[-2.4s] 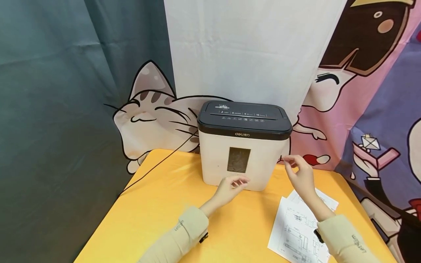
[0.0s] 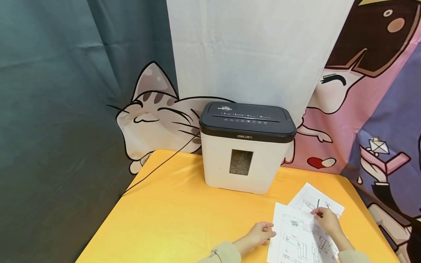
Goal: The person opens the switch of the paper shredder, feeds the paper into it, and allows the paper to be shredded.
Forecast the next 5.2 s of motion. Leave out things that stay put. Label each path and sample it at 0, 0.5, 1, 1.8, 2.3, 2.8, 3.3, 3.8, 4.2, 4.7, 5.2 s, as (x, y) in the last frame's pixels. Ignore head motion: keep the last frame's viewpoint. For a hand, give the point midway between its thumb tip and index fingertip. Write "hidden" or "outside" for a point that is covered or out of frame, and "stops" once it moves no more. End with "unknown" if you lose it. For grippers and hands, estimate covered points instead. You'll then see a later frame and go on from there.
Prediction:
white sheet with printed technical drawing: (298, 237) (291, 236) (279, 236) (265, 229) (258, 212) (244, 194) (243, 185) (246, 178) (245, 174) (247, 166) (245, 152)
left hand: (276, 232) (267, 219) (264, 204) (258, 209) (246, 198) (232, 185) (226, 177) (227, 169) (225, 166) (225, 159) (224, 146)
right hand: (316, 217) (307, 208) (289, 202) (260, 195) (261, 190) (269, 185) (271, 180) (271, 176) (271, 171) (273, 164) (274, 152)

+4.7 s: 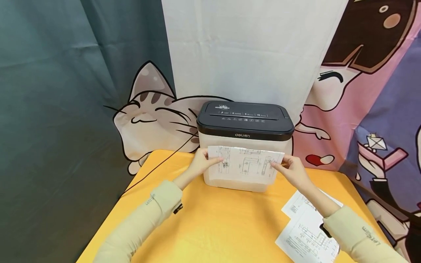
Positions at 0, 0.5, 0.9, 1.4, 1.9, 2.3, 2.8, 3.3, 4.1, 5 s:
white sheet with printed technical drawing: (244, 165) (243, 151) (245, 134) (249, 109) (249, 94) (245, 95) (246, 98) (247, 99) (246, 105) (245, 109)
left hand: (223, 158) (221, 145) (221, 129) (224, 101) (224, 87) (222, 87) (224, 90) (225, 91) (223, 102) (218, 112)
right hand: (271, 163) (272, 151) (274, 133) (282, 106) (281, 90) (276, 91) (277, 94) (278, 95) (275, 105) (272, 111)

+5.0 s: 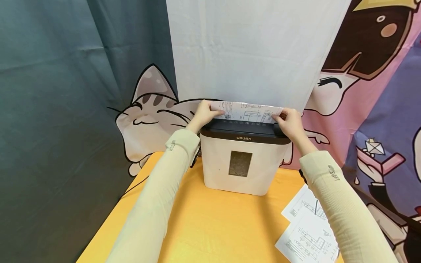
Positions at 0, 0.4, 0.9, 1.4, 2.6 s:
left hand: (220, 115) (221, 115) (222, 113) (223, 113) (231, 131)
right hand: (273, 115) (273, 118) (272, 118) (268, 117) (271, 131)

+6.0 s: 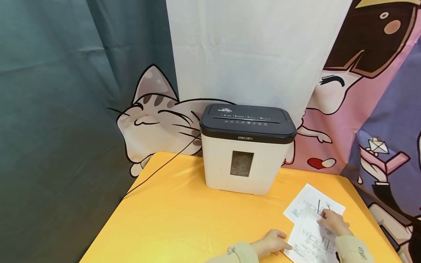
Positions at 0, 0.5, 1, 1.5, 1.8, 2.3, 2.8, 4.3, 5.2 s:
white sheet with printed circuit diagram: (313, 239) (305, 232) (289, 214) (273, 201) (262, 196) (253, 181) (249, 174) (254, 113) (253, 91)
left hand: (292, 247) (288, 244) (265, 218) (244, 196) (234, 185) (226, 173) (223, 166) (216, 105) (218, 91)
right hand: (321, 224) (317, 210) (311, 200) (300, 197) (291, 195) (284, 185) (282, 179) (294, 115) (289, 96)

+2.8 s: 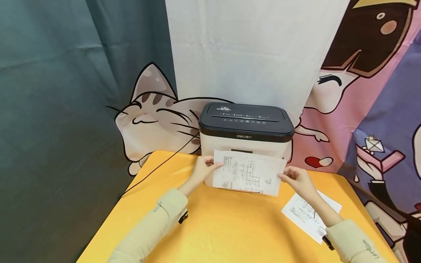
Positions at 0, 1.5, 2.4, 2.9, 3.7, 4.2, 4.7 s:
white sheet with printed circuit diagram: (248, 172) (253, 111) (252, 89) (249, 96) (249, 101) stops
left hand: (221, 165) (215, 104) (217, 89) (217, 96) (217, 103) stops
right hand: (280, 177) (292, 114) (288, 95) (283, 100) (279, 106) stops

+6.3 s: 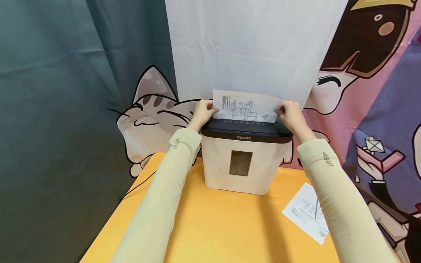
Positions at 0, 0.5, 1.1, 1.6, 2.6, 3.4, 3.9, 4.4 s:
white sheet with printed circuit diagram: (247, 107) (246, 106) (247, 106) (246, 104) (246, 101) (247, 94) (239, 92) (234, 78)
left hand: (216, 110) (216, 110) (216, 109) (216, 104) (214, 96) (238, 78) (235, 78) (217, 68)
right hand: (276, 109) (277, 110) (277, 110) (277, 108) (278, 103) (275, 87) (270, 84) (275, 86)

